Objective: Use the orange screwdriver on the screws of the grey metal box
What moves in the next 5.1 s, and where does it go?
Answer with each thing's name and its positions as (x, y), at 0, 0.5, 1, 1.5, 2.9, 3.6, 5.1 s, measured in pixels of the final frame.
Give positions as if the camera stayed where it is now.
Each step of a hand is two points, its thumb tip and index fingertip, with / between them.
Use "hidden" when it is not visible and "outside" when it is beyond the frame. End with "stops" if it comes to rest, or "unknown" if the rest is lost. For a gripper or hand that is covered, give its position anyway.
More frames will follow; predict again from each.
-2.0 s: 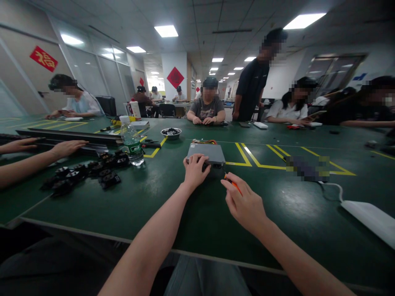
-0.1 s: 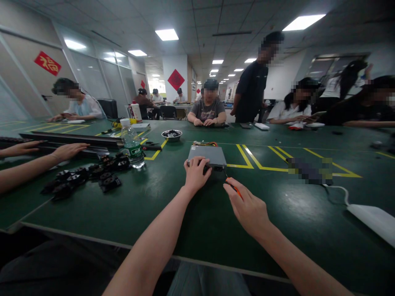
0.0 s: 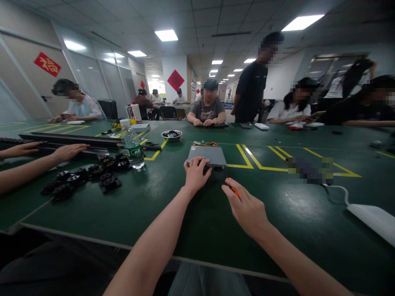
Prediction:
orange and black screwdriver: (233, 187) (225, 189) (225, 190) (224, 188) (222, 187) (224, 184) (223, 184)
right hand: (314, 194)/(305, 186) (307, 197)/(299, 194) (304, 196)/(297, 195) (304, 195)/(298, 191) (305, 195)/(295, 188) (304, 195)/(295, 189) (304, 196)/(293, 186)

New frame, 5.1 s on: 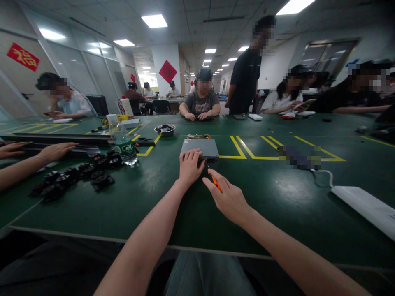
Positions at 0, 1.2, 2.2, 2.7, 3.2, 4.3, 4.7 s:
orange and black screwdriver: (214, 178) (213, 181) (211, 183) (213, 181) (215, 182) (228, 176) (229, 178)
right hand: (296, 185)/(285, 177) (294, 186)/(282, 177) (293, 186)/(281, 179) (294, 184)/(284, 175) (294, 183)/(286, 177) (307, 181)/(304, 177) (304, 180)/(305, 171)

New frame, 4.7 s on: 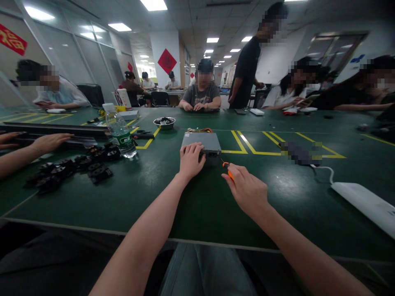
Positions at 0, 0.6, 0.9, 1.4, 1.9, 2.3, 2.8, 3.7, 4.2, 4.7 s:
right hand: (307, 174)/(308, 165) (307, 177)/(297, 165) (305, 178)/(300, 165) (307, 178)/(297, 167) (308, 177)/(298, 167) (308, 177)/(300, 166) (306, 177)/(299, 167) (305, 179)/(294, 170) (305, 176)/(301, 165) (307, 177)/(300, 167)

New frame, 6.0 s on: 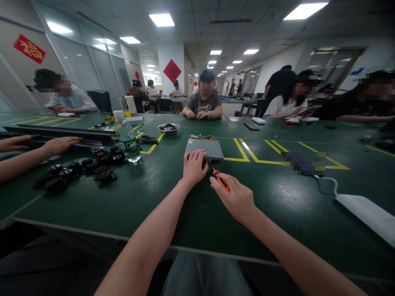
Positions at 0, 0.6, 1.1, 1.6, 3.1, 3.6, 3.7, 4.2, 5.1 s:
orange and black screwdriver: (220, 180) (220, 185) (248, 181) (235, 186) (228, 180) (230, 182) (230, 181) (233, 181) (235, 179)
right hand: (301, 185)/(292, 178) (295, 189)/(286, 186) (301, 182)/(294, 181) (302, 186)/(295, 185) (294, 194)/(292, 188) (297, 198)/(297, 192) (297, 200)/(297, 191) (297, 197)/(294, 190) (298, 192)/(297, 186)

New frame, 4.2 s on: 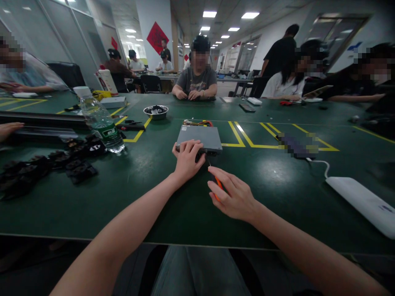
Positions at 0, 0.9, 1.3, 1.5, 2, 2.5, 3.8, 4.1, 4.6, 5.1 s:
orange and black screwdriver: (217, 178) (219, 176) (246, 181) (247, 180) (246, 177) (234, 181) (232, 176) (234, 178) (232, 176) (231, 175)
right hand: (292, 190)/(288, 183) (293, 185)/(292, 179) (318, 183)/(320, 183) (320, 182)/(323, 183) (317, 179)/(320, 176) (305, 185)/(302, 186) (305, 184)/(308, 177) (314, 185)/(305, 177) (311, 186)/(302, 176) (315, 189)/(299, 180)

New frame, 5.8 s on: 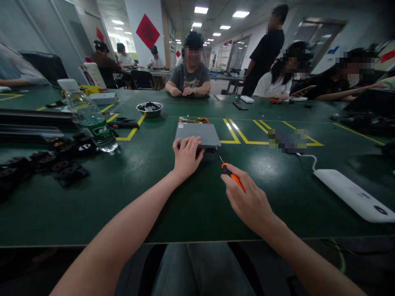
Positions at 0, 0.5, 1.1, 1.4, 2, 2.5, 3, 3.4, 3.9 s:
orange and black screwdriver: (230, 173) (230, 172) (225, 170) (226, 172) (222, 178) (233, 174) (224, 179) (222, 175) (217, 173)
right hand: (311, 182)/(303, 174) (312, 178)/(316, 170) (312, 181)/(306, 170) (310, 177)/(309, 168) (301, 181)/(298, 180) (311, 173)/(311, 174) (304, 179)/(302, 180) (300, 177)/(298, 176) (295, 179)/(293, 178)

